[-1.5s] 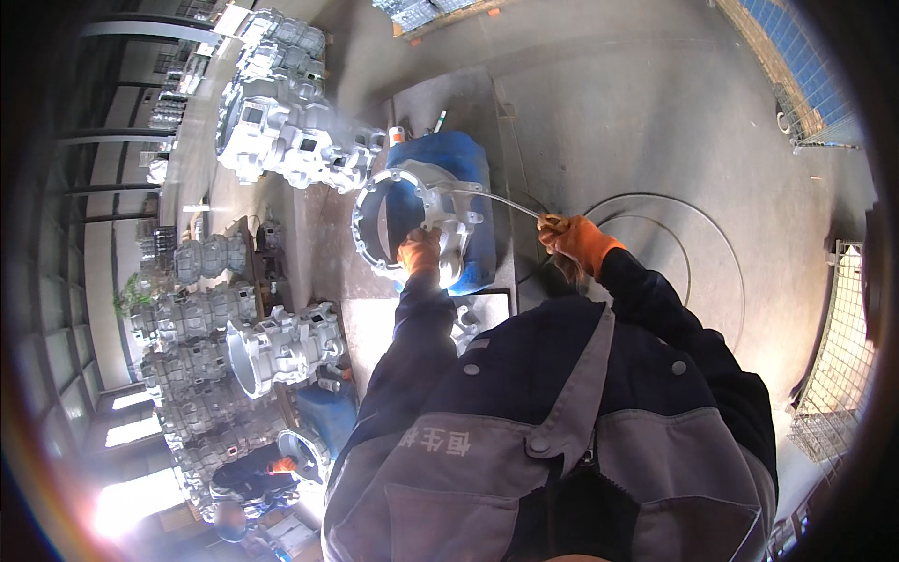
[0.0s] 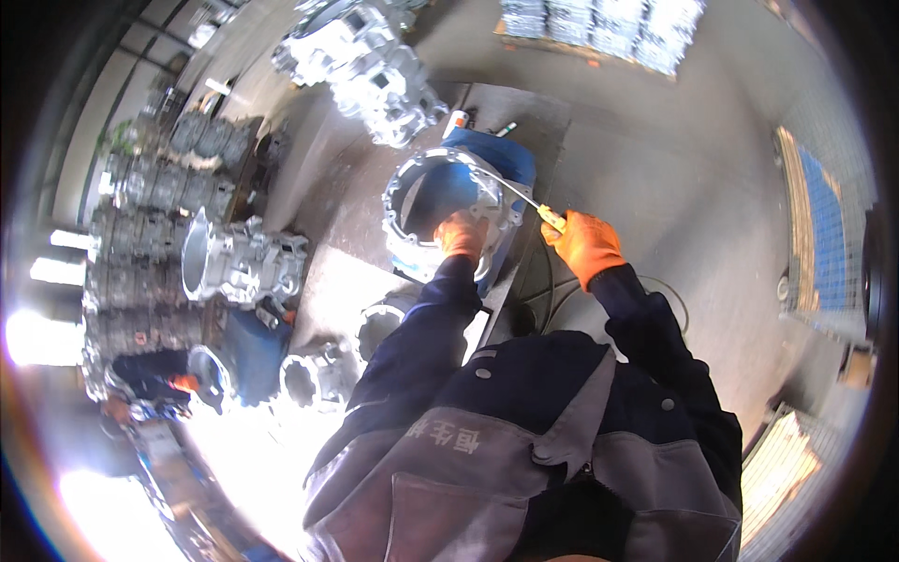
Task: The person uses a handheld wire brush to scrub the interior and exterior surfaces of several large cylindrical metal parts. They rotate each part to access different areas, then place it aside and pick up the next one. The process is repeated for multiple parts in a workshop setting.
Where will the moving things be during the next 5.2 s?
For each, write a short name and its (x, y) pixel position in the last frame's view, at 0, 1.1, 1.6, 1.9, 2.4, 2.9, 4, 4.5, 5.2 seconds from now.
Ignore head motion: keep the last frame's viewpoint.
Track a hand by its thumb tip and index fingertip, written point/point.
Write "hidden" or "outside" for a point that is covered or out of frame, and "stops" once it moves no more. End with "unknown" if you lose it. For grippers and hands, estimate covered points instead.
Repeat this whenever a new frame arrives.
orange-handled tool with long curved metal wand: (542, 211) (599, 284) (593, 302) (582, 296) (587, 309) (605, 308) hidden hidden (625, 280)
left hand: (487, 221)/(470, 219) (465, 243)/(446, 231) (479, 229)/(458, 226) (472, 228)/(455, 222) (463, 247)/(445, 240) (495, 228)/(472, 208) (493, 241)/(483, 235) stops
right hand: (552, 229)/(565, 231) (603, 307)/(601, 312) (588, 316)/(586, 319) (579, 311)/(580, 322) (591, 328)/(595, 327) (613, 324)/(613, 317) (584, 261)/(594, 272) (583, 255)/(592, 270) (620, 294)/(621, 310)

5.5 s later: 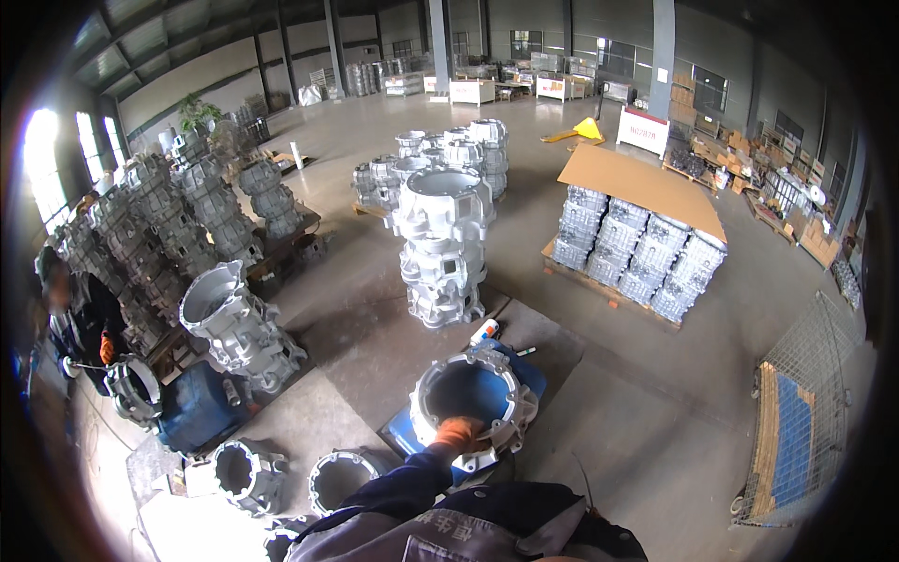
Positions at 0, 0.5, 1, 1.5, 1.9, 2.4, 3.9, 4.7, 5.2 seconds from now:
orange-handled tool with long curved metal wand: (589, 495) hidden hidden hidden hidden (581, 501) (539, 516) (560, 496) (549, 470)
left hand: (489, 444)/(483, 431) (486, 443)/(483, 431) (489, 444)/(483, 434) (489, 447)/(483, 434) (490, 446)/(483, 433) (484, 443)/(479, 424) (485, 442)/(476, 430) (427, 538)/(417, 527) (424, 545)/(415, 540)
right hand: (581, 501)/(577, 516) (567, 451)/(567, 460) (545, 414)/(548, 417) (521, 384)/(526, 382) (536, 414)/(540, 408) (572, 523)/(572, 519) (529, 527)/(529, 526) (567, 513)/(573, 509) (556, 482)/(572, 475)

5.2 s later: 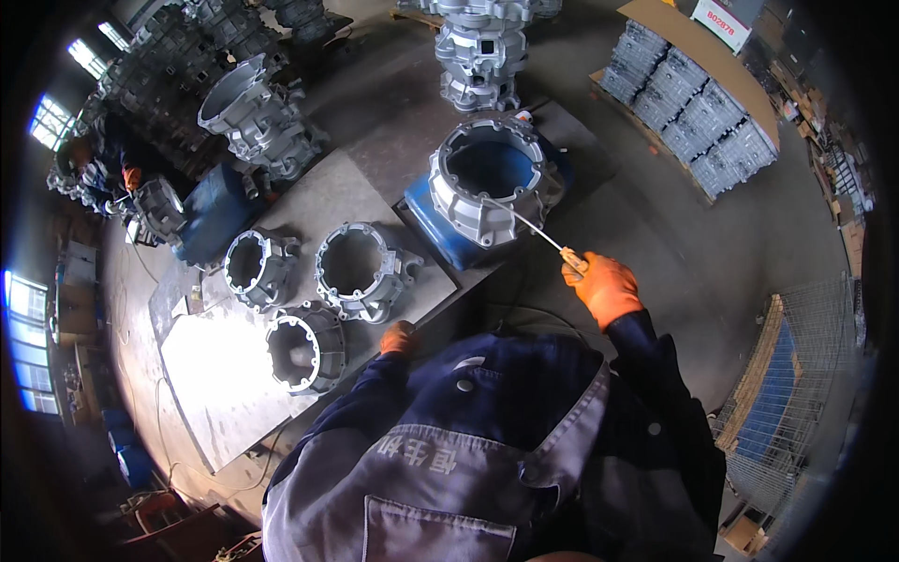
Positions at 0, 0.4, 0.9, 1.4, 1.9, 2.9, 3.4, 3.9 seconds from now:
silver cylindrical metal housing: (489, 180) (489, 180) (489, 180) (489, 180) (491, 177) (471, 189) (469, 185) (479, 162)
orange-handled tool with long curved metal wand: (563, 251) (601, 251) (599, 182) (558, 184) (636, 259) (599, 289) (620, 311) (604, 295)
left hand: (421, 335)/(413, 329) (420, 330)/(414, 333) (413, 333)/(408, 334) (413, 333)/(410, 336) (502, 187)/(494, 175) (464, 225)/(476, 203) (519, 205)/(499, 188) (464, 129)/(471, 123)
right hand: (569, 267)/(586, 267) (596, 270)/(613, 272) (594, 196)/(611, 204) (564, 191)/(573, 200) (629, 279)/(628, 270) (596, 308)/(594, 319) (612, 316)/(606, 321) (598, 310)/(594, 308)

